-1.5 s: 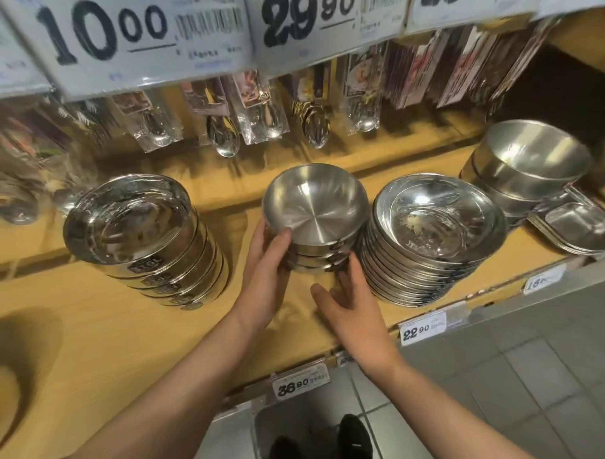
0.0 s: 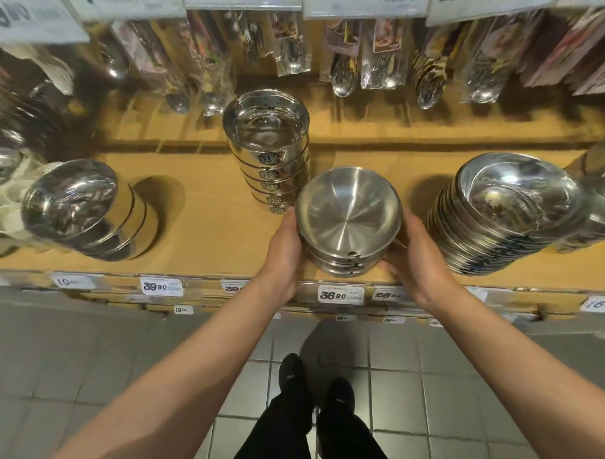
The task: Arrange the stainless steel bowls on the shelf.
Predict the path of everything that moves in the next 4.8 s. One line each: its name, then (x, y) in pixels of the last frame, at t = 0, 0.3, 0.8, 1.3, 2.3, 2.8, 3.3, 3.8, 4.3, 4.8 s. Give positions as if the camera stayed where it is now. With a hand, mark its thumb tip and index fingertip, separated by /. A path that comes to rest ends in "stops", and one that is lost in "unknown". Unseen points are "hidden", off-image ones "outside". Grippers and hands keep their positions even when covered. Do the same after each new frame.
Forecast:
stack of three wide brushed steel bowls: (349, 221) (316, 236) (212, 231) (208, 218) (204, 221) stops
stack of five polished steel bowls: (268, 150) (268, 150) (268, 150) (268, 150) (268, 150) (268, 150) (268, 150) (268, 150) (272, 150) (332, 164)
left hand: (300, 205)/(324, 207) (260, 226)/(285, 232) (162, 221)/(184, 220) (155, 210)/(177, 208) (243, 269)/(255, 269) (276, 236)/(284, 231) (239, 165)/(254, 163) (216, 117)/(231, 124) (249, 133)/(266, 151) (304, 128)/(324, 162)
right hand: (395, 206)/(372, 210) (362, 225)/(338, 227) (243, 214)/(224, 214) (241, 210)/(221, 207) (386, 265)/(372, 261) (421, 258)/(402, 257) (355, 202)/(339, 202) (320, 157)/(324, 160) (309, 149)/(290, 144) (372, 164)/(347, 168)

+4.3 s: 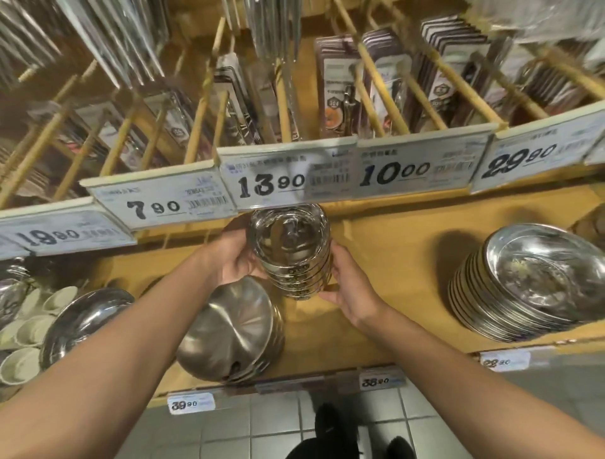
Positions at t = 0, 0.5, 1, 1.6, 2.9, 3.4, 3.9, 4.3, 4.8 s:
stack of five polished steel bowls: (292, 249) (356, 257) (375, 288) (369, 298) (346, 288) stops
tall stack of shallow rimmed steel bowls: (527, 282) (527, 282) (527, 282) (527, 282) (527, 282) (520, 284) (505, 228) (531, 217) (531, 217)
stack of five small brushed steel bowls: (591, 225) (591, 225) (591, 225) (591, 225) (591, 225) (591, 225) (591, 225) (591, 225) (588, 238)
left hand: (263, 230)/(279, 240) (319, 222)/(343, 249) (326, 284)/(355, 279) (326, 317)/(348, 306) (407, 361)/(422, 360) (524, 308)/(504, 284) (484, 234)/(475, 222) (480, 242)/(481, 245) (587, 253)/outside
right hand: (328, 241)/(311, 243) (395, 251)/(368, 253) (417, 275)/(391, 271) (408, 290)/(381, 282) (583, 358)/(553, 358) (601, 297)/(582, 290) (554, 241)/(525, 229) (572, 284)/(545, 271) outside

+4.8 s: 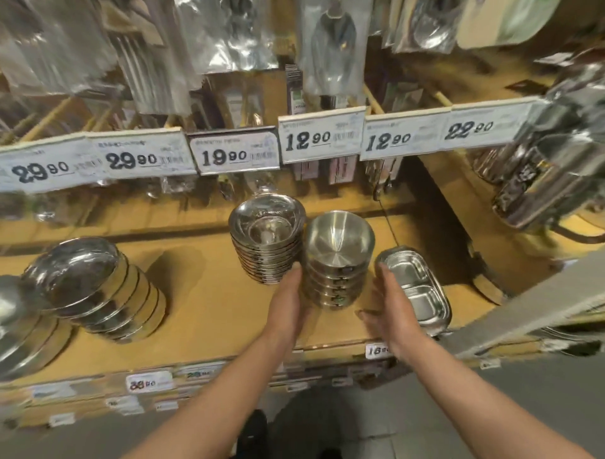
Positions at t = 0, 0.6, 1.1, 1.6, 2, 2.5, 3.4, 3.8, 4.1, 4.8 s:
tall stack of shallow rimmed steel bowls: (268, 237) (268, 237) (268, 237) (268, 237) (268, 237) (268, 237) (268, 237) (272, 236) (279, 234) (285, 232)
stack of five small brushed steel bowls: (337, 256) (337, 260) (290, 286) (217, 293) (204, 283) stops
left hand: (301, 265)/(318, 264) (304, 257)/(322, 250) (253, 290)/(273, 285) (176, 296)/(199, 290) (162, 286)/(182, 279) (173, 288)/(191, 279) (287, 278)/(255, 262) (292, 282)/(256, 260) (303, 286)/(272, 263) (292, 272)/(254, 245)
right hand: (379, 264)/(365, 259) (369, 255)/(351, 252) (321, 279)/(304, 274) (249, 278)/(241, 279) (238, 273)/(233, 269) (249, 275)/(244, 271) (310, 244)/(300, 244) (308, 240)/(296, 237) (316, 242)/(302, 238) (315, 239)/(303, 232)

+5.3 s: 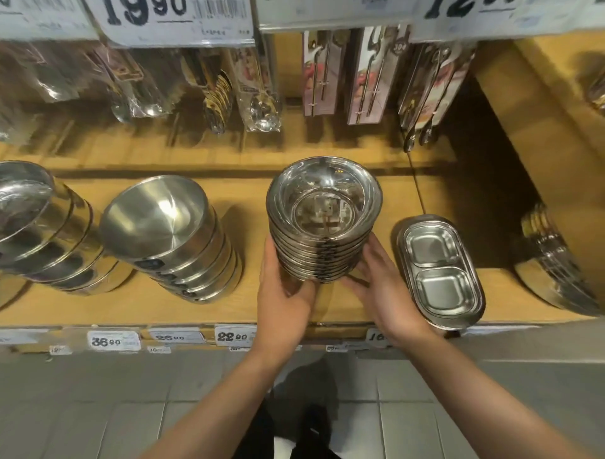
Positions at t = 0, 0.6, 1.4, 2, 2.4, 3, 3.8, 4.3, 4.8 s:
tall stack of shallow rimmed steel bowls: (322, 218) (333, 231) (345, 218) (345, 211) stops
stack of five small brushed steel bowls: (172, 238) (172, 238) (172, 238) (172, 238) (172, 238) (172, 238) (187, 201) (197, 190) (207, 193)
left hand: (315, 276)/(285, 221) (316, 295)/(299, 231) (332, 278)/(307, 212) (327, 271)/(306, 206) (301, 308)/(283, 255) (187, 301)/(172, 252) (200, 261)/(194, 222) (197, 251)/(196, 206) (182, 278)/(167, 236)
right hand: (357, 247)/(355, 222) (345, 294)/(366, 235) (351, 275)/(366, 223) (352, 268)/(367, 216) (352, 298)/(368, 268) (211, 305)/(239, 241) (208, 259)/(221, 221) (213, 250)/(229, 209) (220, 276)/(246, 244)

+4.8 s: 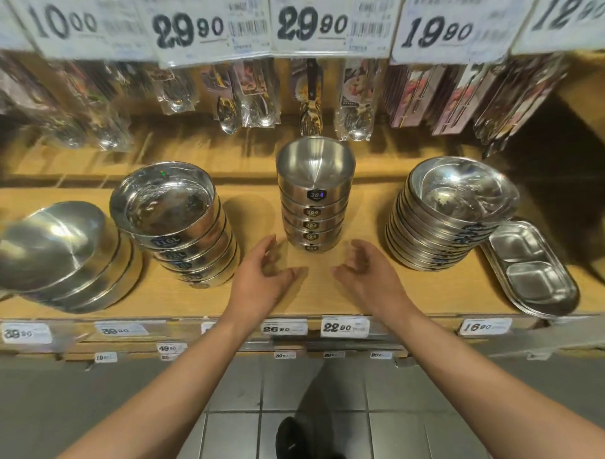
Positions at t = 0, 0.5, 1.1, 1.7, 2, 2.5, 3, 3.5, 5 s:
stack of three wide brushed steel bowls: (70, 256) (70, 256) (70, 256) (70, 256) (70, 256) (75, 255) (93, 215) (83, 214) (83, 214)
stack of five polished steel bowls: (176, 222) (176, 222) (191, 215) (196, 199) stops
left hand: (299, 270)/(277, 234) (176, 321)/(172, 309) (191, 276)/(181, 235) (197, 265)/(182, 227) (140, 331)/(127, 301) (50, 311)/(23, 260) (69, 259)/(56, 216) (48, 283)/(15, 243) outside
right hand: (330, 269)/(345, 242) (293, 312)/(294, 290) (204, 271)/(218, 235) (212, 265)/(216, 238) (182, 311)/(196, 285) (87, 313)/(126, 256) (96, 264)/(104, 226) (87, 276)/(83, 251) outside

